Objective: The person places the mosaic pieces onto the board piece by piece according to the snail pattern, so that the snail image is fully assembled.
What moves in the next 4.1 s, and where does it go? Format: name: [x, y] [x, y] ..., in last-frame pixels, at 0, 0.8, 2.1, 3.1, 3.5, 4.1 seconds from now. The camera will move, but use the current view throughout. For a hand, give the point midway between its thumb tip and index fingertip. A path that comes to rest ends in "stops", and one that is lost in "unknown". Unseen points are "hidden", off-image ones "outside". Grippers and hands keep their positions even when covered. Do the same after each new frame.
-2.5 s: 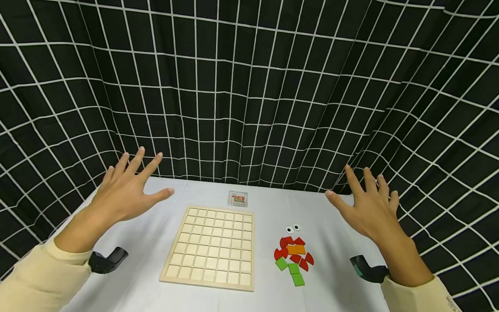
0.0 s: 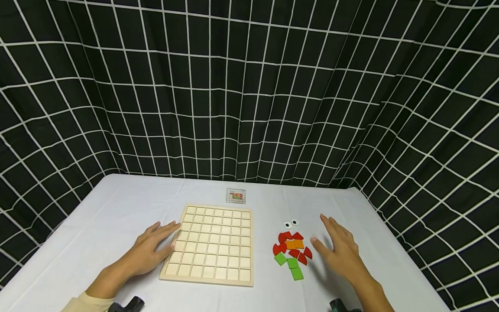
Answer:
red quarter-circle tile: [308, 252] [308, 252] [309, 251] [287, 228] [269, 223] [246, 223]
right hand: [321, 227] [313, 250] [312, 255] [289, 229] [270, 223] [248, 222]

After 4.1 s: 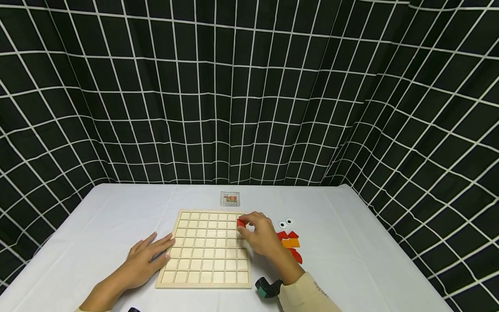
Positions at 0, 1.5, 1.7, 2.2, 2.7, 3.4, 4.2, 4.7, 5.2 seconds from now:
red quarter-circle tile: [241, 224] [231, 232] stops
right hand: [242, 223] [233, 233] [233, 233] [234, 233] [239, 231] [259, 224] [302, 232] [303, 252] [302, 258]

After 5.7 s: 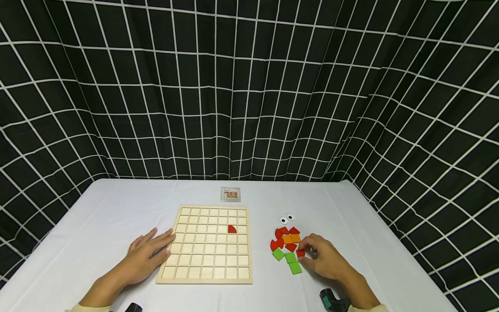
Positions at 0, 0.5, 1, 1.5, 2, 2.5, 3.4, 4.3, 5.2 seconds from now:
red quarter-circle tile: [301, 253] [302, 252] [300, 242] [278, 233] [254, 231] [240, 233] [231, 237] stops
right hand: [304, 255] [304, 254] [303, 244] [281, 236] [256, 234] [243, 234] [234, 237] [234, 238] [237, 231]

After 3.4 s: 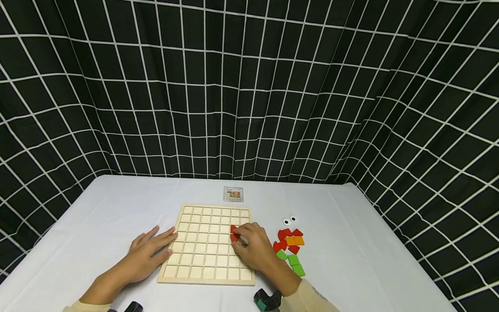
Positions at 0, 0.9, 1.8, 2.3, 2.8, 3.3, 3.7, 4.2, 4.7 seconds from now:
right hand: [237, 238] [237, 239] [240, 232] [271, 220] [306, 220] [310, 232] [307, 241] stops

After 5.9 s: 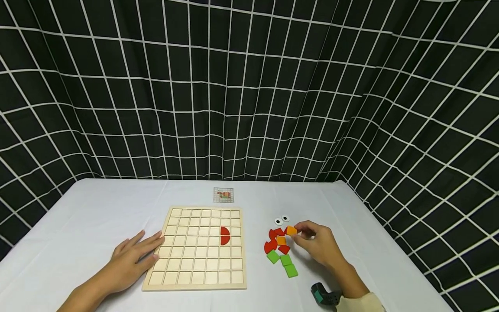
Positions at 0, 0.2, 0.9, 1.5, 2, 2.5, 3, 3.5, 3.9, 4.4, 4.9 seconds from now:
orange square tile: [292, 231] [287, 229] [246, 217] [224, 220] [216, 221] [216, 225] [214, 228] stops
right hand: [299, 233] [294, 232] [253, 221] [231, 221] [222, 224] [221, 226] [220, 228] [221, 230] [221, 230] [223, 224] [241, 219]

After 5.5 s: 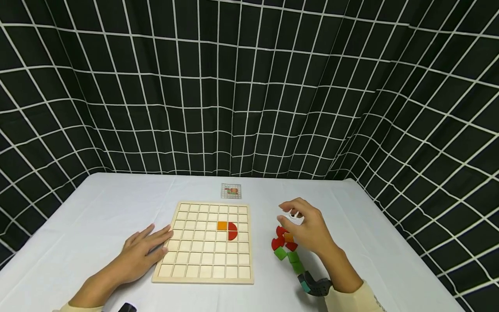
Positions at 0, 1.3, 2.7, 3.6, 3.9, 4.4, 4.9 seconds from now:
orange square tile: [288, 237] [288, 236] [293, 237] [293, 234] [293, 231] [284, 224] [261, 217]
right hand: [283, 214] [294, 237] [299, 239] [296, 236] [296, 233] [287, 228] [264, 220]

